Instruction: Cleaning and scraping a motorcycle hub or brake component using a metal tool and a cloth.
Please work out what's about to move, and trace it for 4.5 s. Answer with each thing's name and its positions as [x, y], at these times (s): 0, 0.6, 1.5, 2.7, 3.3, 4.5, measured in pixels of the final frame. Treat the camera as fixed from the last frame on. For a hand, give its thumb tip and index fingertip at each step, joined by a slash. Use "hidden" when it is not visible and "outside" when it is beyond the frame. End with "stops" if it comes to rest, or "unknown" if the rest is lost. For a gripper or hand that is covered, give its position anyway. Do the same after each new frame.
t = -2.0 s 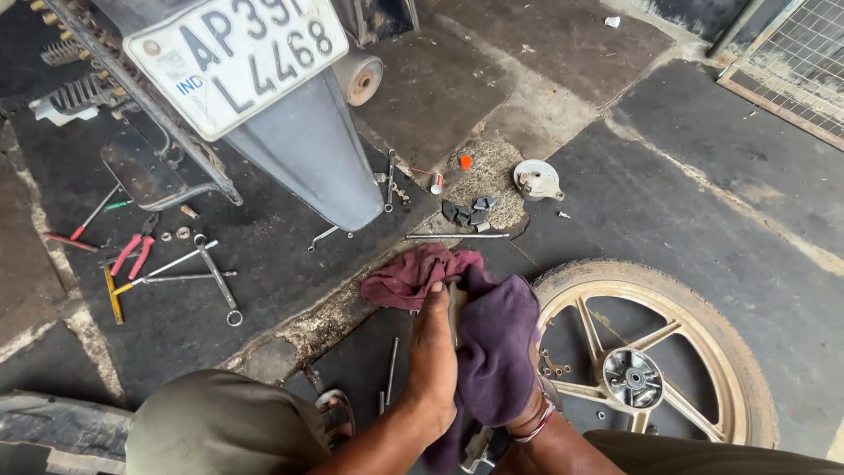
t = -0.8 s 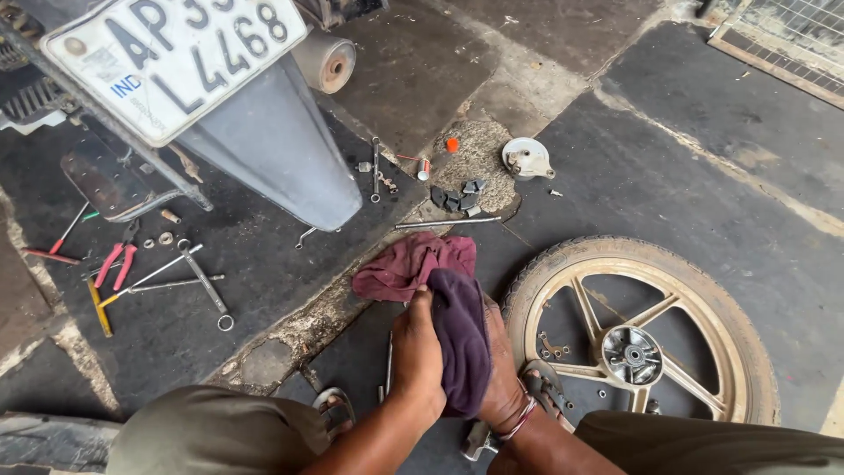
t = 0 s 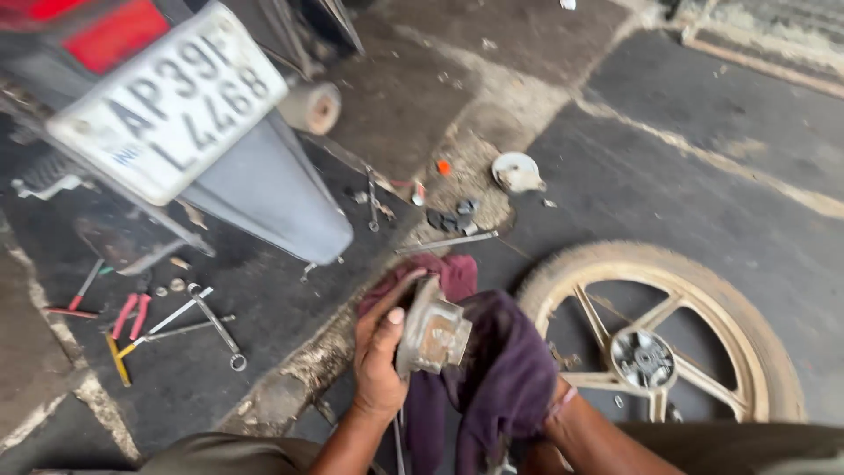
round metal sprocket hub: [430, 330] [429, 334] [473, 373] [430, 327] [409, 326] [453, 372]
dark purple cloth: [498, 369] [452, 345] [496, 366] [462, 326] [495, 324] [493, 381]
left hand: [417, 321]/[433, 281] [415, 309]/[426, 284] [474, 383]/[472, 319] [430, 317]/[422, 296] [374, 301]/[402, 287] [493, 436]/[483, 348]
right hand: [472, 324]/[443, 318] [437, 381]/[458, 314] [464, 319]/[449, 329] [458, 343]/[455, 313] [506, 327]/[494, 311] [466, 337]/[447, 341]

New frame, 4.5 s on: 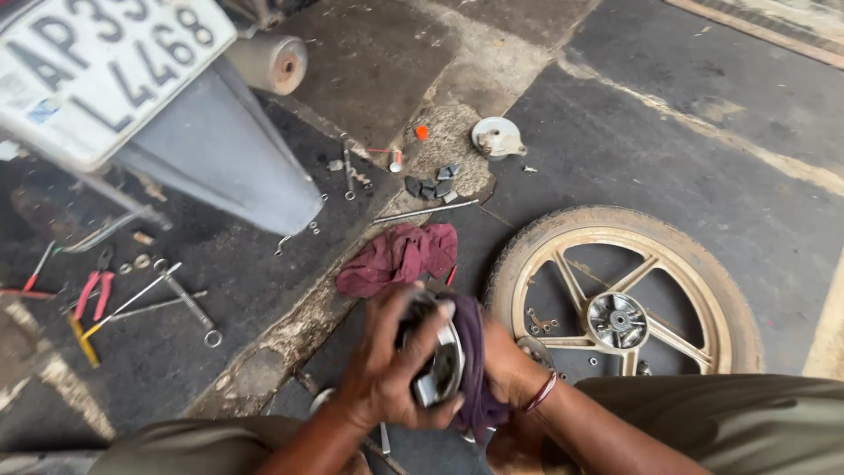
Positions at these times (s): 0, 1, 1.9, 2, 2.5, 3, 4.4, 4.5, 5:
round metal sprocket hub: [434, 354] [393, 324] [268, 331] [255, 332] [273, 315] [321, 303] [361, 295] [365, 294] [367, 300]
dark purple cloth: [475, 363] [500, 311] [507, 303] [515, 301] stops
red hacksaw blade: [451, 277] [451, 277] [451, 277] [451, 277] [394, 339] [495, 276] [567, 287] [548, 319] [575, 285]
left hand: [474, 417]/[464, 329] [348, 278]/[401, 282] unknown
right hand: [449, 319]/[429, 323] [543, 288]/[509, 280] [469, 316]/[471, 307] [449, 339]/[450, 332] [428, 351]/[421, 347] [499, 301]/[486, 287] [492, 341]/[465, 327] [493, 350]/[465, 319] [504, 354]/[468, 324]

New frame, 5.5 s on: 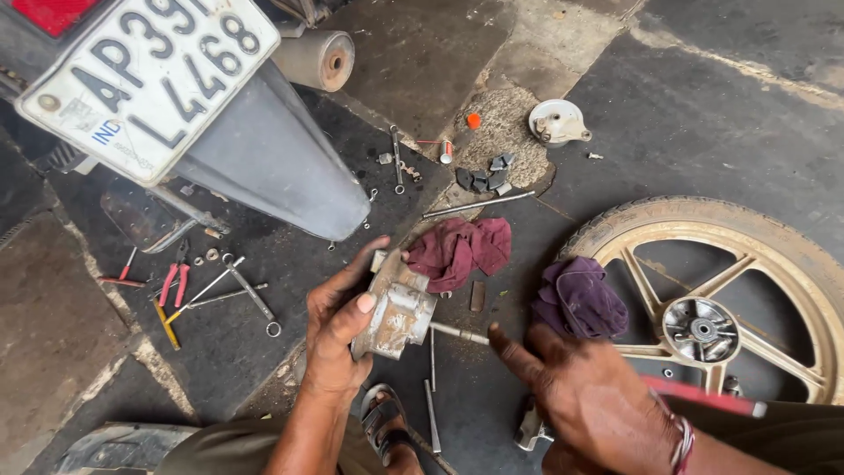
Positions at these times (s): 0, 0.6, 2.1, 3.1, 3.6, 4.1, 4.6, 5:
round metal sprocket hub: [396, 310] [395, 313] [439, 343] [434, 329] [425, 326] stops
red hacksaw blade: [596, 369] [626, 341] [667, 287] [648, 347] [641, 357] [619, 338] [569, 393] [614, 372]
left hand: [372, 305]/[388, 244] [362, 306]/[388, 245] [413, 296]/[445, 295] [384, 291]/[433, 286] [384, 287]/[423, 282] [386, 294]/[420, 271] [397, 313]/[413, 258] [392, 311]/[412, 257]
right hand: [544, 383]/[501, 316] [544, 355]/[509, 310] [549, 313]/[530, 279] [514, 335]/[520, 313] [532, 333]/[524, 314] [522, 353]/[501, 316] [505, 350]/[495, 337] [499, 356]/[488, 337]

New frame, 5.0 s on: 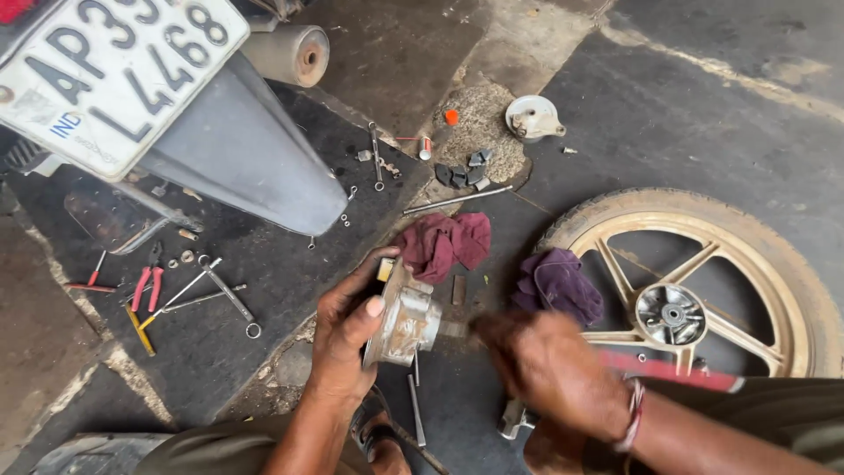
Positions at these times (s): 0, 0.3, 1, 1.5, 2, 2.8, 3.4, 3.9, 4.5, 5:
round metal sprocket hub: [401, 317] [400, 316] [412, 311] [426, 327] [403, 322] [400, 322] [399, 302] [395, 304] [410, 280] [387, 296]
dark purple cloth: [557, 286] [557, 286] [557, 286] [557, 286] [557, 286] [557, 286] [557, 286] [549, 278] [594, 217] [521, 335]
red hacksaw blade: [593, 356] [604, 357] [534, 353] [532, 339] [627, 323] [588, 372] [510, 379] [453, 415] stops
left hand: [372, 305]/[391, 251] [375, 303]/[390, 252] [392, 332]/[399, 256] [384, 308]/[412, 257] [378, 321]/[391, 250] [394, 341]/[398, 259] [418, 325]/[403, 249] [394, 275]/[390, 253] [358, 248]/[402, 227] [352, 282]/[375, 225]
right hand: [482, 347]/[470, 328] [508, 348]/[472, 307] [475, 355]/[476, 365] [460, 366]/[460, 300] [520, 334]/[497, 310] [502, 384]/[467, 334] [455, 324]/[448, 336] [527, 315]/[550, 296] [691, 130]/[677, 138] [588, 276]/[560, 240]

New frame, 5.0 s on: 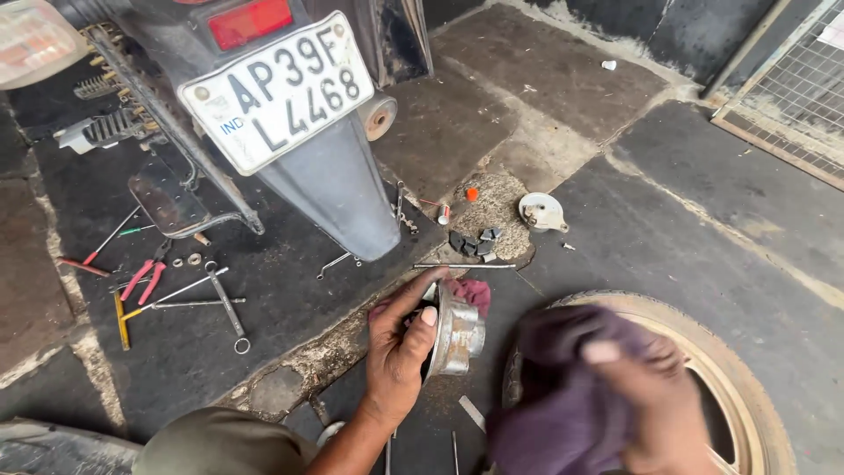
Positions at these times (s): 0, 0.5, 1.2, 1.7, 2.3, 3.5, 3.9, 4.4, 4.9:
round metal sprocket hub: [451, 332] [441, 322] [449, 333] [425, 344] [434, 358] [388, 363] [453, 384] [414, 368] [288, 348]
dark purple cloth: [567, 389] [472, 377] [528, 372] [547, 375] [510, 357] [547, 393] [541, 382] stops
left hand: [432, 311]/[446, 270] [458, 322]/[445, 276] [444, 314]/[446, 273] [385, 297]/[435, 293] [420, 314]/[448, 301] [345, 331]/[393, 279] [467, 440]/[491, 337] [393, 343]/[420, 337] [305, 355]/[332, 337]
right hand: [617, 353]/[595, 319] [453, 398]/[459, 348] [516, 357]/[523, 336] [562, 330]/[559, 314] [495, 416]/[478, 376] [550, 326]/[547, 326] [490, 354]/[445, 365] [455, 348]/[438, 348] [460, 371]/[474, 351]

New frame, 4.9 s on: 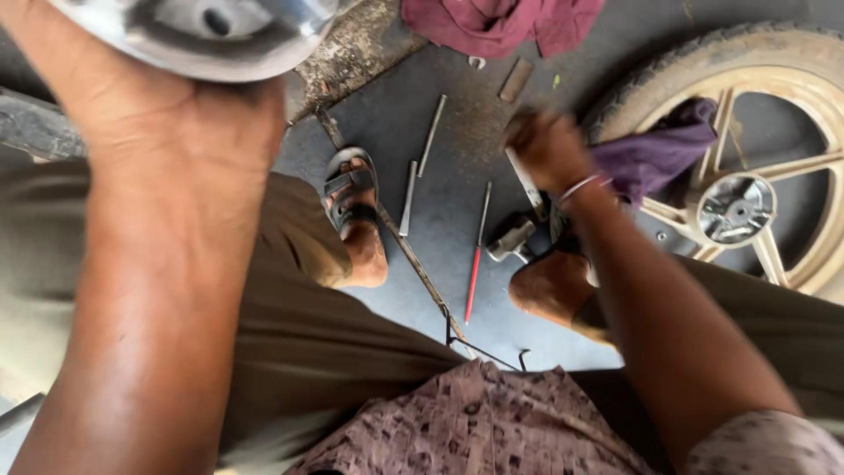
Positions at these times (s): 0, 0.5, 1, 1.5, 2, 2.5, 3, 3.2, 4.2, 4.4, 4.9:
round metal sprocket hub: [211, 24] [283, 23] [385, 3] [469, 66] [476, 80] [471, 91] [440, 108] [449, 92] [422, 83] [399, 85] [400, 80]
tapered steel punch: [409, 198] [453, 116] outside hidden hidden hidden hidden hidden hidden hidden hidden
left hand: [243, 44]/[305, 23] outside outside outside outside outside/[482, 0] [373, 0]/[444, 5] outside outside outside outside
right hand: [512, 126]/[540, 104] [414, 204]/[404, 198] outside [554, 127]/[727, 65] [532, 168]/[585, 117] [518, 152]/[574, 87] [636, 180]/[703, 140] [539, 160]/[568, 88] [521, 186]/[565, 172] outside [515, 146]/[521, 35]

